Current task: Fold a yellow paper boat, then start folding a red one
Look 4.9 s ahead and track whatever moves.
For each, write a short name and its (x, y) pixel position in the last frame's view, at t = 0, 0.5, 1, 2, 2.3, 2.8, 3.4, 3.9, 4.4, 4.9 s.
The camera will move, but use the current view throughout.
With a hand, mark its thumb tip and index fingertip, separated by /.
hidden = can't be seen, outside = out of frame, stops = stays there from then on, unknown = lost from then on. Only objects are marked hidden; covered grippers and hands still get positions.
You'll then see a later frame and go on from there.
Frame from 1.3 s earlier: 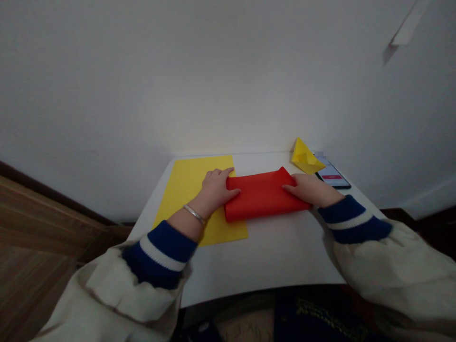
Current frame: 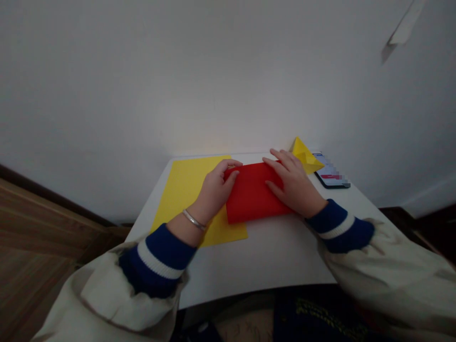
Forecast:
red paper sheet: (260, 192) (266, 198) (270, 193) (268, 194) (263, 192) (258, 194) (259, 200) (255, 196) stops
left hand: (235, 173)/(240, 167) (246, 177)/(249, 168) (245, 172)/(251, 179) (247, 172)/(254, 174) (237, 169)/(245, 168) (225, 174)/(231, 167) (222, 183)/(230, 177) (218, 181)/(223, 172) (223, 184)/(226, 185) (233, 201)/(224, 186)
right hand: (270, 180)/(264, 160) (268, 176)/(257, 171) (274, 172)/(261, 164) (267, 173)/(255, 165) (271, 173)/(258, 163) (280, 173)/(275, 167) (278, 180)/(274, 178) (281, 176)/(274, 174) (277, 178)/(273, 179) (267, 197)/(274, 182)

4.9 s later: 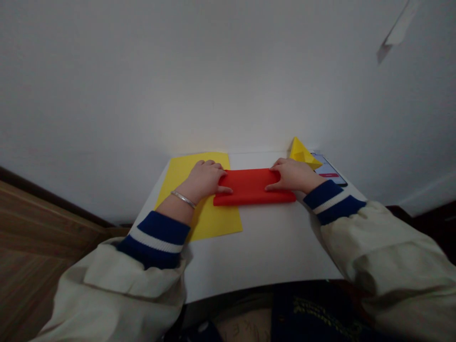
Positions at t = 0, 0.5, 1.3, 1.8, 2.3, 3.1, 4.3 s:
red paper sheet: (252, 187) (251, 186) (252, 181) (252, 181) (251, 183) (251, 183) (254, 176)
left hand: (232, 192)/(224, 178) (233, 195)/(229, 174) (249, 187)/(242, 181) (251, 189)/(242, 176) (248, 187)/(244, 176) (241, 179)/(231, 166) (255, 185)/(249, 175)
right hand: (264, 188)/(272, 174) (264, 191)/(267, 172) (254, 188)/(259, 181) (253, 191)/(259, 182) (254, 188)/(257, 182) (252, 197)/(257, 181) (258, 181)/(261, 176)

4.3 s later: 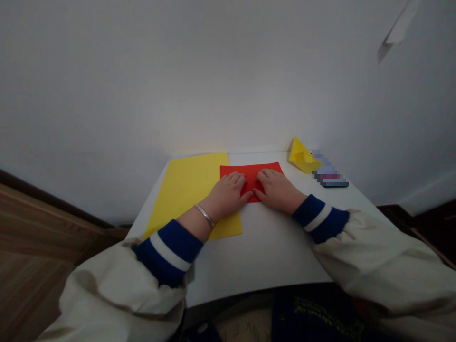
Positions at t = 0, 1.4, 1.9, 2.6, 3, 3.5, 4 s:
red paper sheet: (252, 183) (246, 180) (248, 177) (245, 178) (248, 177) stops
left hand: (252, 193)/(246, 182) (241, 196)/(241, 181) (242, 195)/(247, 200) (238, 198)/(242, 199) (242, 196)/(249, 191) (247, 192)/(245, 190) (246, 190)/(246, 191)
right hand: (255, 189)/(258, 182) (255, 196)/(248, 200) (263, 190)/(262, 196) (285, 179)/(283, 187) (265, 186)/(265, 190) (257, 187)/(259, 187) (255, 188)/(257, 190)

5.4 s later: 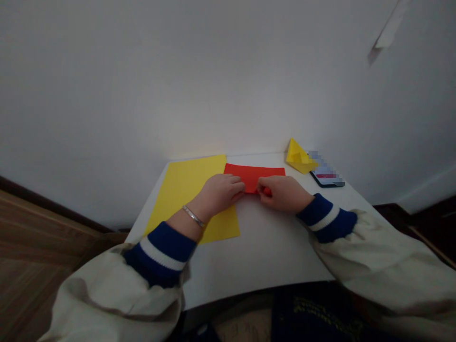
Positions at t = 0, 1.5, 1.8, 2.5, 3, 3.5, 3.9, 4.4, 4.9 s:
red paper sheet: (252, 180) (244, 183) (249, 186) (255, 182) (256, 188) (258, 189) (256, 188) (247, 190) (253, 194)
left hand: (242, 193)/(239, 194) (217, 181)/(222, 178) (233, 182)/(239, 177) (241, 185)/(235, 190) (240, 184)/(240, 173) (239, 178)/(245, 170) (233, 173)/(240, 168) (223, 174)/(230, 170) (224, 184)/(232, 184)
right hand: (263, 194)/(262, 194) (265, 202)/(262, 200) (258, 200)/(256, 197) (260, 183)/(262, 176) (261, 178)/(266, 179) (263, 175)/(266, 175) (265, 175)/(261, 171) (267, 180)/(264, 177) (267, 179)/(263, 179)

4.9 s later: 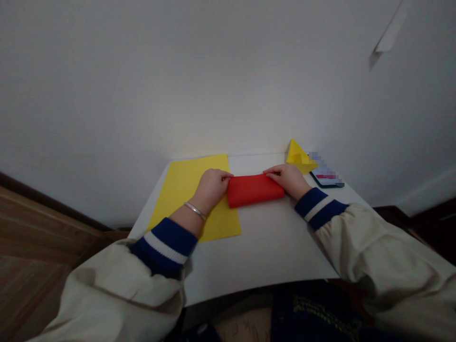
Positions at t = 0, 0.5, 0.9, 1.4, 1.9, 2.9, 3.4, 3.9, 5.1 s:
red paper sheet: (254, 189) (255, 192) (255, 192) (254, 191) (250, 185) (255, 173) (252, 176) (250, 180) (246, 183)
left hand: (227, 179)/(234, 179) (230, 182)/(235, 183) (240, 191)/(233, 189) (245, 202)/(236, 185) (243, 199)/(239, 179) (245, 186)/(249, 175) (245, 191)/(247, 175) (241, 194)/(239, 176) (229, 172)/(226, 160)
right hand: (267, 175)/(263, 175) (267, 176)/(263, 177) (266, 178)/(263, 178) (263, 191)/(261, 175) (258, 195)/(248, 200) (255, 195)/(245, 193) (262, 189)/(264, 192) (276, 182)/(279, 184) (267, 184)/(274, 181)

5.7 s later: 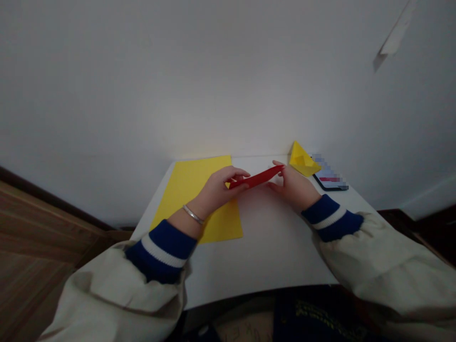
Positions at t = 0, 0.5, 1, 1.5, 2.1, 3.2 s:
red paper sheet: (258, 179) (258, 190) (256, 187) (256, 191) (256, 191) (256, 197)
left hand: (245, 185)/(248, 181) (238, 197)/(251, 191) (250, 208)/(249, 194) (249, 211)/(251, 194) (251, 211)/(254, 196) (248, 197)/(244, 198)
right hand: (269, 183)/(273, 162) (273, 182)/(267, 168) (266, 196)/(265, 196) (270, 198)/(268, 196) (261, 209)/(263, 200) (265, 192)/(260, 192)

